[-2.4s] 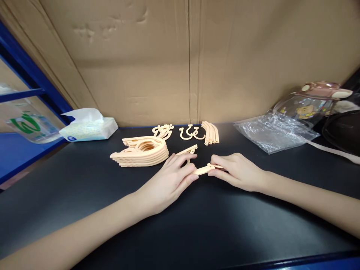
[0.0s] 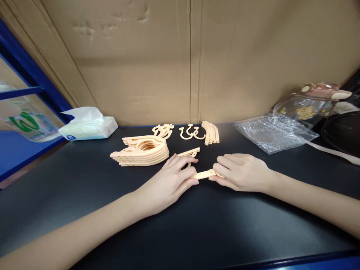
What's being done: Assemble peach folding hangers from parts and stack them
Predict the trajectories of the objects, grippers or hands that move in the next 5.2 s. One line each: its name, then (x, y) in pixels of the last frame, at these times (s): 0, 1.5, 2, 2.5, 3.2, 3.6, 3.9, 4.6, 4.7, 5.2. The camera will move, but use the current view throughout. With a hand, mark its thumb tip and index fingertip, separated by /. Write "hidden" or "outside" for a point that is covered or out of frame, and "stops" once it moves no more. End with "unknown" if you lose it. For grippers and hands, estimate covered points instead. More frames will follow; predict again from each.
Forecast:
peach folding hanger: (190, 169) (188, 182) (189, 184) (194, 172) (202, 173) (199, 181) (198, 179) stops
peach notched hanger extension: (220, 175) (210, 183) (203, 189) hidden hidden hidden hidden hidden hidden hidden
left hand: (196, 181)/(194, 186) (204, 209)/(199, 156) (202, 216)/(200, 157) (204, 211)/(202, 160) (188, 174)/(203, 158) (205, 204)/(202, 159) (204, 201)/(201, 161) (202, 200)/(203, 160) stops
right hand: (211, 177)/(222, 173) (217, 193)/(213, 194) (209, 215)/(209, 192) (216, 171)/(207, 172) (208, 175)/(206, 164) (213, 192)/(197, 171) (211, 173)/(204, 160) (211, 167)/(213, 174) (211, 168)/(214, 175) (211, 170)/(222, 175)

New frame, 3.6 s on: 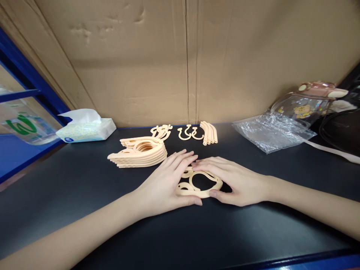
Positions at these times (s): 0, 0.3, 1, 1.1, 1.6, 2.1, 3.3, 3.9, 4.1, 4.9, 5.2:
peach folding hanger: (197, 182) (195, 180) (196, 177) (196, 177) (197, 178) (196, 166) (142, 145) (142, 145) (141, 145) (138, 145) (138, 145)
left hand: (202, 205)/(199, 160) (201, 202)/(199, 162) (200, 201)/(200, 161) (199, 199)/(200, 160) (199, 199)/(201, 162) (195, 182)/(199, 154) (141, 152)/(144, 132) (141, 151)/(143, 132) (141, 152)/(144, 132) (195, 179)/(200, 155) (202, 179)/(196, 156)
right hand: (210, 193)/(195, 172) (208, 173)/(202, 161) (208, 168)/(210, 175) (208, 169)/(212, 176) (208, 171)/(219, 176) (216, 148)/(214, 164) (209, 178)/(198, 163) (209, 178)/(198, 164) (208, 178)/(198, 163) (208, 177)/(199, 162) (208, 175)/(200, 162)

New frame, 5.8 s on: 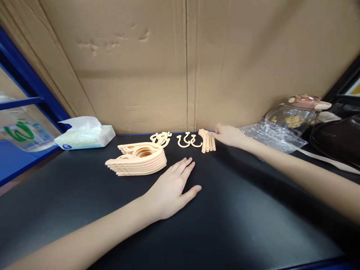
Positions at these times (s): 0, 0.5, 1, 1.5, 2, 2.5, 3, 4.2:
peach curved hanger arm: (211, 138) (210, 139) (218, 147) (207, 179) (204, 181) (204, 181) (207, 184) (207, 188)
peach curved hanger arm: (213, 137) (212, 138) (221, 146) (207, 174) (205, 176) (205, 177) (206, 178) (205, 182)
peach hanger hook: (195, 143) (195, 143) (195, 143) (195, 143) (195, 143) (195, 143) (195, 143) (196, 155)
left hand: (200, 187)/(195, 163) (199, 187)/(194, 164) (199, 187)/(194, 161) (197, 180)/(196, 171) (192, 184)/(190, 183) (192, 184)/(191, 183) (193, 184)/(192, 183) (194, 190)/(192, 185)
right hand: (208, 132)/(217, 134) (207, 136)/(212, 137) (213, 143)/(210, 138) (209, 180)/(200, 176) (212, 183)/(206, 178) (212, 183)/(207, 180) (207, 174)/(206, 170) (204, 161)/(206, 163)

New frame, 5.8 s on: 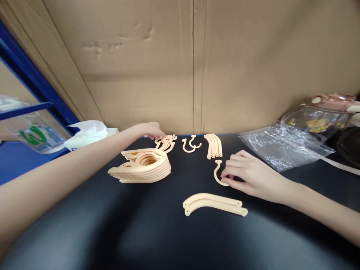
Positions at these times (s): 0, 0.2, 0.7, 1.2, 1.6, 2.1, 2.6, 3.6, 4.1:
peach hanger hook: (217, 175) (217, 174) (217, 175) (218, 176) (220, 179) (222, 181) stops
peach notched hanger extension: (161, 142) (161, 142) (162, 142) (165, 139) (190, 140) (198, 172) (199, 168) (195, 174) (192, 180)
left hand: (167, 140)/(159, 141) (169, 141)/(161, 141) (169, 143)/(161, 139) (174, 136)/(168, 138) (200, 136)/(196, 135) (199, 169)/(200, 172) (200, 165)/(199, 167) unknown
right hand: (224, 178)/(225, 183) (224, 177)/(225, 182) (224, 178)/(225, 183) (224, 178)/(225, 182) (227, 173)/(228, 177) (227, 176)/(228, 179) (231, 170)/(221, 168) (237, 174)/(212, 172) (231, 170)/(219, 168)

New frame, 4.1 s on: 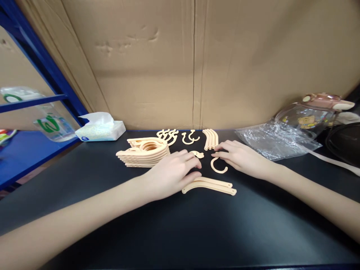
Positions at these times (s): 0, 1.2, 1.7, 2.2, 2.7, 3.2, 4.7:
peach curved hanger arm: (208, 186) (214, 198) (183, 190) (187, 172) (193, 174) (191, 171) (192, 174)
peach hanger hook: (214, 164) (214, 152) (213, 153) (212, 155) (215, 150) (213, 153) (212, 158)
left hand: (200, 174)/(199, 171) (198, 186)/(197, 186) (191, 163)/(189, 173) (193, 172)/(185, 182) (196, 176)/(195, 180) (194, 172)/(200, 169) (196, 178)/(203, 171)
right hand: (223, 156)/(213, 156) (211, 159)/(211, 163) (210, 161)/(212, 157) (209, 163)/(210, 157) (211, 159)/(211, 154) (211, 160)/(208, 152) (211, 165)/(211, 160)

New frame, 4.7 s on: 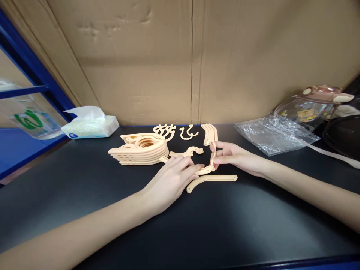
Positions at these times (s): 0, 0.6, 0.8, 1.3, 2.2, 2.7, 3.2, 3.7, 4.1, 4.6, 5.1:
peach curved hanger arm: (191, 171) (191, 171) (191, 171) (191, 170) (191, 172) (191, 172) (190, 171) (190, 171) (190, 173) (177, 181) (175, 184)
peach curved hanger arm: (211, 178) (211, 178) (211, 178) (211, 178) (211, 178) (211, 178) (211, 178) (211, 178) (210, 177) (214, 165) (210, 165)
peach hanger hook: (214, 153) (214, 152) (215, 152) (217, 152) (214, 153) (215, 151) (213, 150) (214, 148) (199, 146) (193, 146) (191, 147)
left hand: (197, 175)/(204, 167) (198, 174)/(201, 168) (198, 174)/(201, 169) (197, 175)/(202, 170) (198, 175)/(204, 170) (197, 172)/(199, 172) (196, 173)/(197, 172) (193, 172)/(197, 171) (199, 174)/(201, 161) (197, 158)/(201, 166) (198, 162)/(202, 164)
right hand: (213, 161)/(212, 155) (211, 162)/(210, 154) (211, 162)/(210, 154) (216, 158)/(214, 152) (212, 161)/(211, 154) (210, 159)/(210, 151) (207, 158)/(211, 152) (208, 159)/(209, 152) (209, 181)/(205, 180) (211, 169)/(211, 170) (207, 168)/(211, 166)

